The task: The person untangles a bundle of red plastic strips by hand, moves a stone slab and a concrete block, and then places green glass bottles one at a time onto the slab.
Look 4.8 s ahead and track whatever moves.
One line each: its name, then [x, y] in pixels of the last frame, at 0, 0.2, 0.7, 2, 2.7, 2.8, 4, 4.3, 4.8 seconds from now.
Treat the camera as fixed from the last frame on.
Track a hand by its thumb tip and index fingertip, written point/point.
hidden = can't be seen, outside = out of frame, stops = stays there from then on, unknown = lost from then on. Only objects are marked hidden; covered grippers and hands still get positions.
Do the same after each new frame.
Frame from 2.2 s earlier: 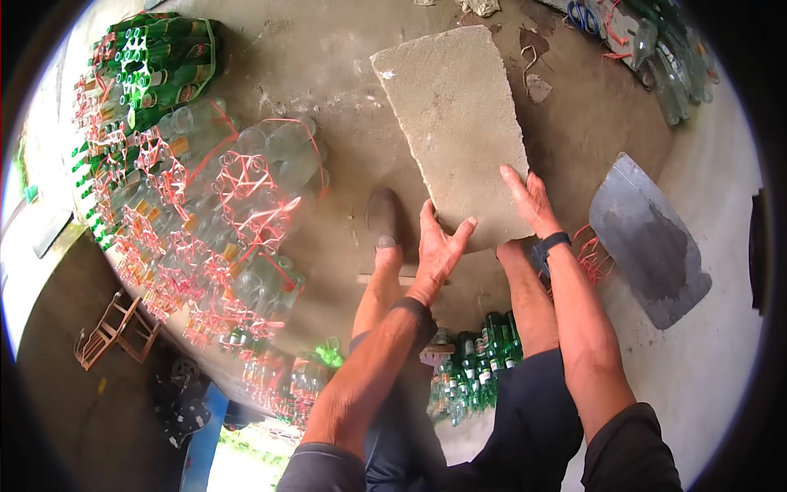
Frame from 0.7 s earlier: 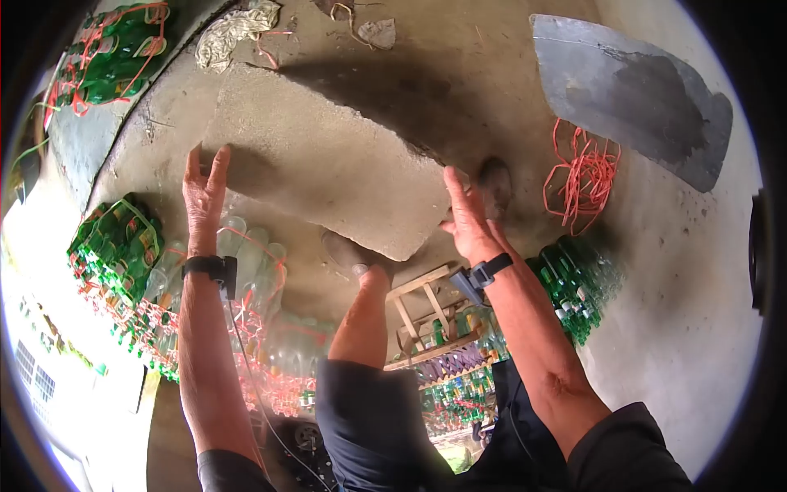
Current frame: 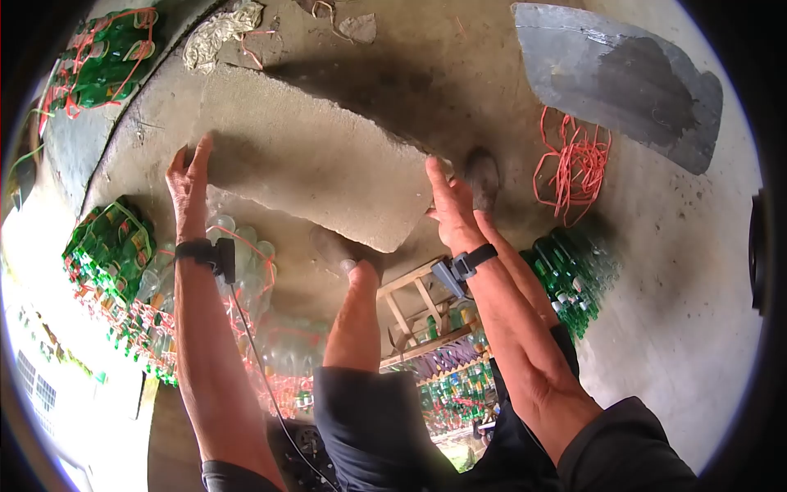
concrete block: [317, 156] [328, 162] [362, 175] [363, 179] [403, 192] [413, 197] [421, 196] stops
left hand: [207, 139]/[205, 156] [214, 159]/[215, 181] [256, 201]/[259, 206] [266, 193]/[264, 220] [310, 207]/[303, 233] [330, 214]/[324, 235] [351, 210]/[322, 221] [354, 210]/[322, 220] [347, 217]/[321, 224]
right hand: [429, 159]/[428, 181] [442, 150]/[440, 166] [477, 136]/[479, 152] [394, 155]/[413, 112] [439, 175]/[456, 135] [455, 184]/[470, 144] [468, 199]/[482, 151] [467, 197]/[481, 150] [469, 191]/[484, 150]

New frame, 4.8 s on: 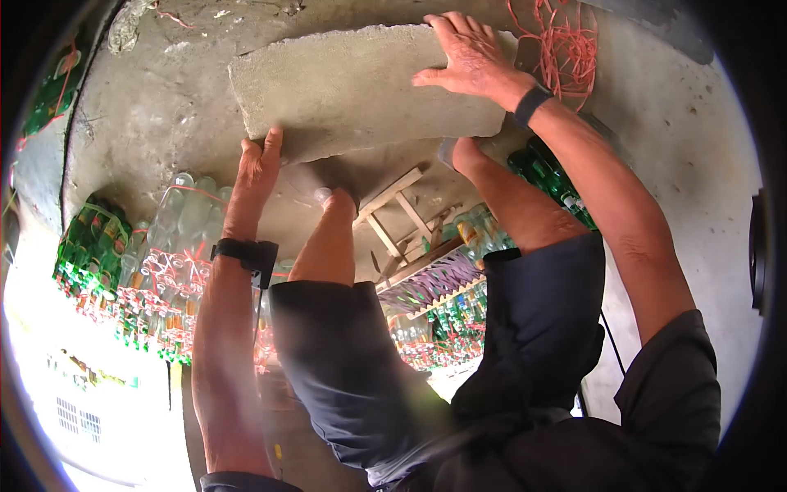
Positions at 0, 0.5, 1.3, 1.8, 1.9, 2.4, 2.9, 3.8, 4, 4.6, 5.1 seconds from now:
dark gray stone slab: [652, 20] [652, 20] [652, 20] [652, 20] [652, 20] [652, 20] [652, 20] [652, 20] hidden [648, 14] [660, 82]
left hand: [280, 128]/[264, 147] [280, 129]/[261, 145] [280, 124]/[261, 147] [278, 128]/[257, 147] [276, 130]/[251, 145] [257, 155]/[265, 134] [239, 237]/[253, 199] [320, 344]/[306, 331] [305, 340]/[293, 327] [300, 340]/[285, 330] [309, 349]/[296, 347]
right hand: [423, 69]/[430, 20] [417, 276]/[416, 263] [434, 274]/[432, 269] [429, 273]/[429, 265] [432, 283]/[431, 266] [395, 241]/[391, 227] [435, 219]/[438, 204] [687, 61]/[675, 57] unknown

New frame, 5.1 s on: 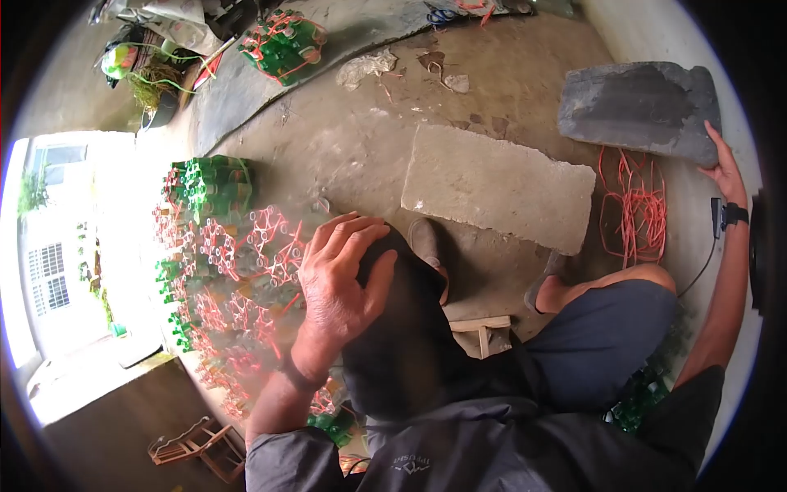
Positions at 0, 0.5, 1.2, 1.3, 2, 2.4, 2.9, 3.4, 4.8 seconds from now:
dark gray stone slab: [639, 111] [630, 101] [572, 89] [569, 90] [522, 189] [525, 196] [514, 190] [520, 206] [505, 176]
left hand: [383, 253]/[382, 228] [374, 265]/[370, 242] [356, 280]/[348, 262] [350, 280]/[346, 261] [337, 286]/[330, 268] [354, 277]/[351, 256] [340, 216]/[354, 201] [349, 226]/[378, 183] [367, 172]/[360, 155]
right hand: [711, 125]/[703, 123] [688, 97]/[681, 99] [682, 98]/[669, 91] [684, 103]/[671, 95] [646, 244]/[640, 228] [612, 262]/[603, 259] [578, 268]/[576, 262] [600, 248]/[599, 247] [595, 240]/[606, 242]

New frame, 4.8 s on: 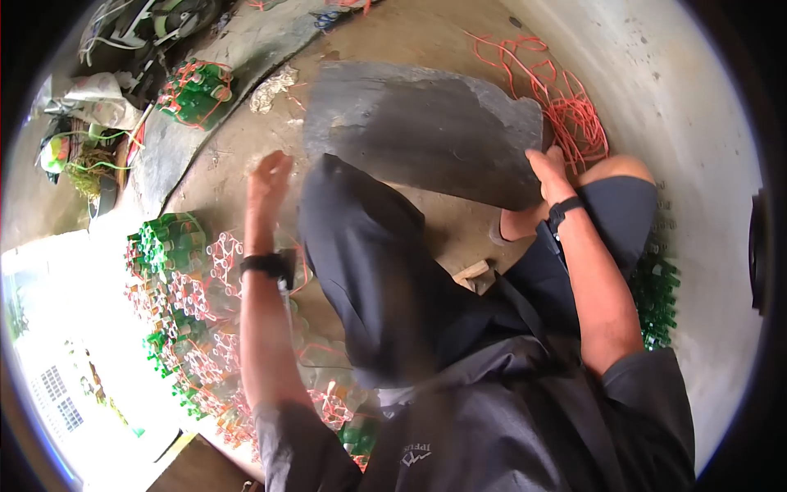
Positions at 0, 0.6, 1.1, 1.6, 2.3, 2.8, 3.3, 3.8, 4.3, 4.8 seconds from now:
left hand: [290, 160]/[282, 152] [314, 151]/[313, 150] [312, 188]/[314, 189] [308, 220]/[312, 217] [287, 223]/[296, 217] [282, 184]/[291, 181] [531, 185]/[462, 149] unknown
right hand: [531, 150]/[543, 150] [523, 158]/[531, 154] [524, 141]/[533, 132] [520, 131]/[532, 119] [507, 114]/[505, 97] [667, 188]/[663, 186] [705, 225]/[700, 237] [650, 254]/[648, 263] [588, 313]/[588, 315] [534, 325]/[527, 315]

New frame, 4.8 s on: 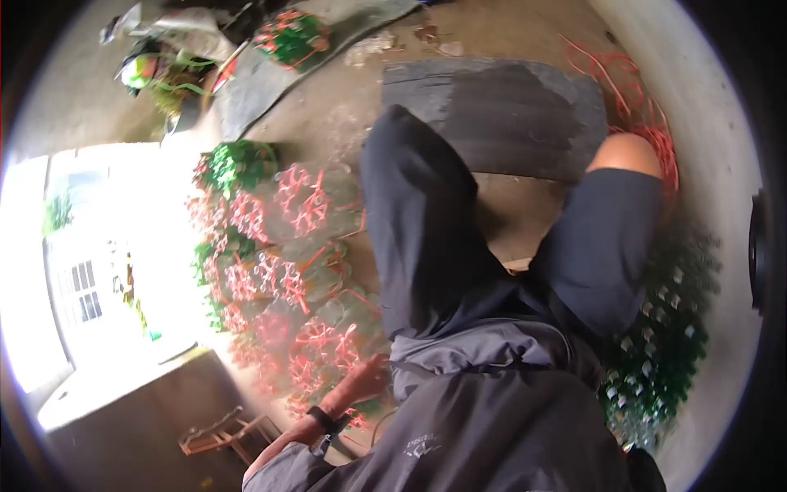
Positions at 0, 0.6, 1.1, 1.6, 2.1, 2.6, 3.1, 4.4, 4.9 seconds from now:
left hand: [386, 377]/[384, 364] [396, 376]/[393, 368] [386, 348]/[383, 339] [363, 345]/[360, 337] [357, 363]/[355, 356] [361, 396]/[361, 390] [363, 421]/[365, 415] [541, 208]/[536, 199] [543, 161]/[540, 156]
right hand: [557, 335]/[554, 323] [557, 298]/[552, 288] [559, 271]/[554, 261] [540, 251]/[534, 243] [538, 259]/[532, 252] [545, 286]/[540, 279] [554, 309]/[551, 303] [691, 282]/[692, 279] [639, 290]/[648, 292]

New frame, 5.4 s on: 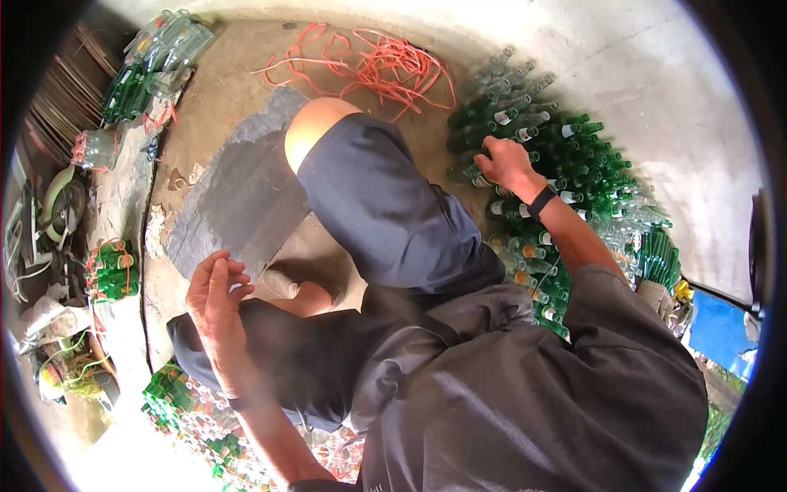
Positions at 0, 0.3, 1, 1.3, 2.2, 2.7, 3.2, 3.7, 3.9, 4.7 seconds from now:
green glass bottle: [467, 169] [438, 116] [184, 158] [168, 207] stops
left hand: [220, 262]/[227, 253] [183, 285]/[190, 274] [139, 330]/[142, 319] [140, 332]/[142, 323] [139, 333]/[142, 324] [140, 335]/[143, 325] [143, 337]/[145, 326] [146, 329]/[147, 320] [145, 322]/[154, 321] [149, 323]/[151, 314]
right hand: [479, 158]/[491, 153] [457, 98]/[469, 93] [157, 136]/[172, 115] [139, 200]/[149, 178] [137, 215]/[146, 193] [136, 233]/[144, 202] [156, 156]/[171, 146] [464, 98]/[472, 97] [484, 122]/[491, 110] [477, 130]/[487, 123]

